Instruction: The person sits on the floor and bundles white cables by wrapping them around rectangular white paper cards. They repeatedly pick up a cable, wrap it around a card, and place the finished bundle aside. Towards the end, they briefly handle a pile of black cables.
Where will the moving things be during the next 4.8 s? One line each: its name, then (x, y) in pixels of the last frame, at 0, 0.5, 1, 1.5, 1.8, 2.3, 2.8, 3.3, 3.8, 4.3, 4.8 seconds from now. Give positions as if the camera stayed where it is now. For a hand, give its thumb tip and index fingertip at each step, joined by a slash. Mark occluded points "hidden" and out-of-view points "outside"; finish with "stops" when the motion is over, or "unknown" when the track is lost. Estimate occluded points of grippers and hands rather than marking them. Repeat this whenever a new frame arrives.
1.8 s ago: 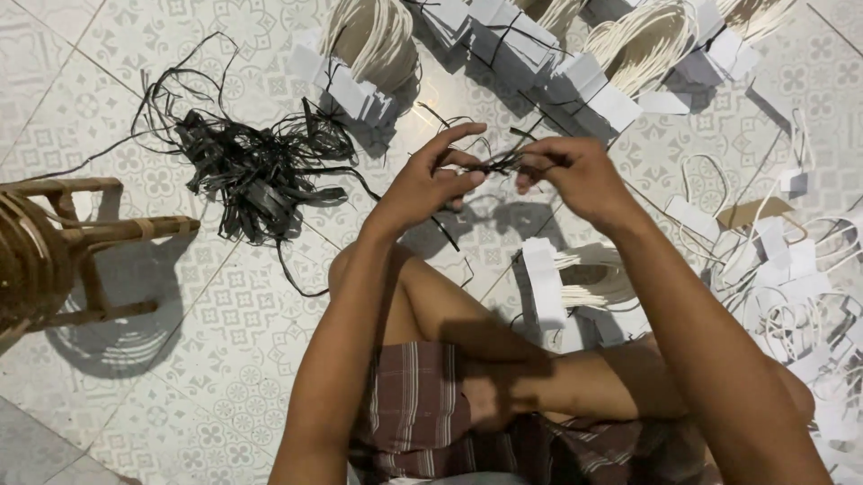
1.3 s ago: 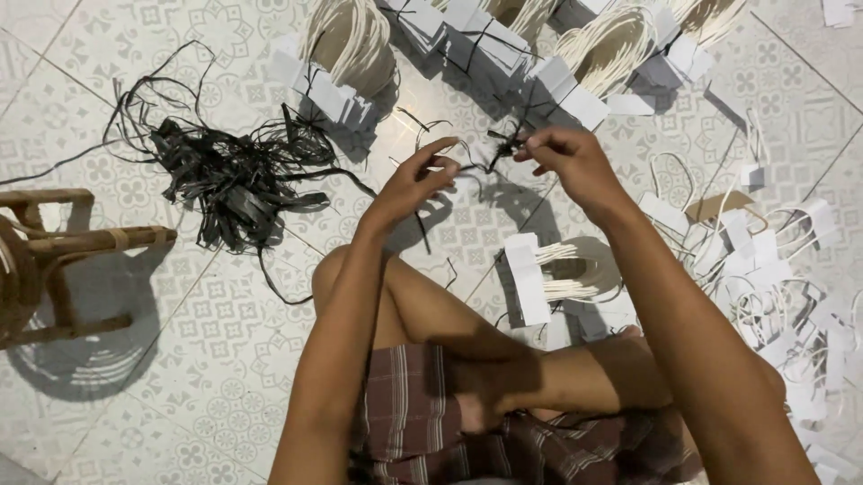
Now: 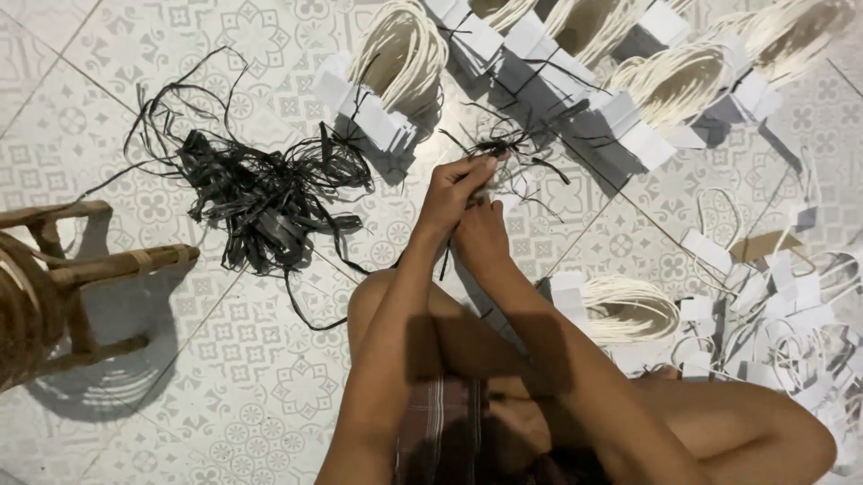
knotted bunch of black plastic string: (496, 145) (524, 233) (551, 356) (611, 413) (628, 430) outside outside outside outside outside outside
small metal scissors: hidden hidden (567, 387) outside outside outside outside outside outside outside outside
left hand: (496, 162)/(499, 175) (522, 250)/(514, 279) (542, 376)/(514, 374) (573, 427)/(613, 460) (598, 444)/(637, 458) outside outside outside outside outside outside
right hand: (465, 223)/(460, 223) (463, 263)/(462, 257) (551, 412)/(562, 388) outside/(624, 484) outside outside outside outside/(604, 467) outside outside outside

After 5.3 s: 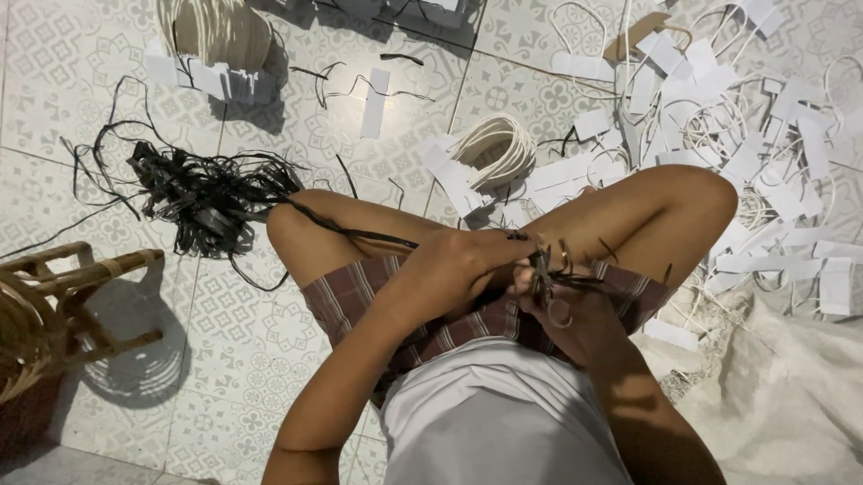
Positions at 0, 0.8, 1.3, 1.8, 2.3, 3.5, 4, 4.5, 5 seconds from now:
knotted bunch of black plastic string: (531, 251) (523, 248) (515, 245) (517, 242) (508, 206) (547, 234) (545, 240) (539, 242) (531, 247)
small metal scissors: (543, 280) (533, 278) (530, 276) (525, 278) (526, 287) (552, 280) (553, 288) (548, 294) (539, 291)
left hand: (502, 259)/(540, 248) (504, 250)/(535, 247) (501, 254)/(524, 252) (499, 251)/(515, 235) (484, 225)/(497, 191) (498, 285)/(544, 245) (506, 283)/(544, 254) (526, 274)/(532, 259) (519, 278)/(525, 265)
right hand: (546, 287)/(535, 274) (533, 294)/(524, 285) (533, 305)/(529, 274) (534, 290)/(515, 295) (519, 299)/(520, 272) (545, 318)/(540, 287) (559, 296)/(542, 275) (563, 295)/(554, 272) (550, 294)/(529, 281)

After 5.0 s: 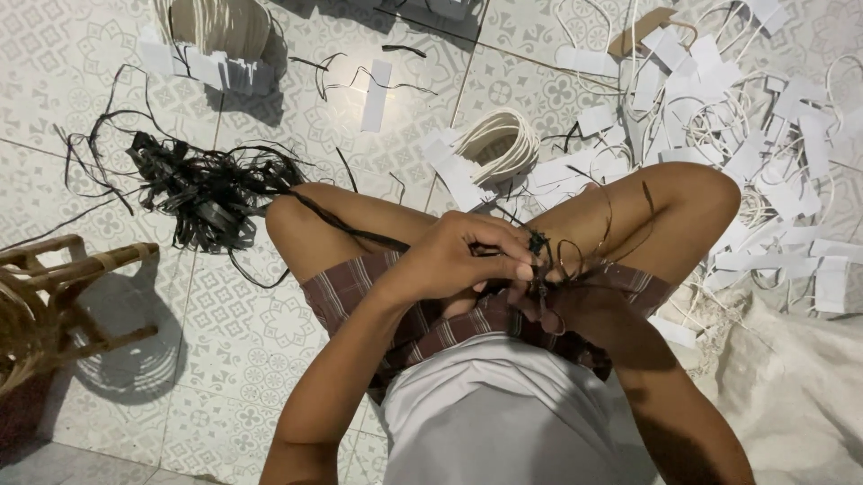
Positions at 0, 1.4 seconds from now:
knotted bunch of black plastic string: (538, 245) (517, 203)
small metal scissors: (542, 288) (563, 243)
left hand: (525, 276)/(531, 263) (494, 234)/(507, 198)
right hand: (553, 292)/(531, 278) (566, 264)/(546, 243)

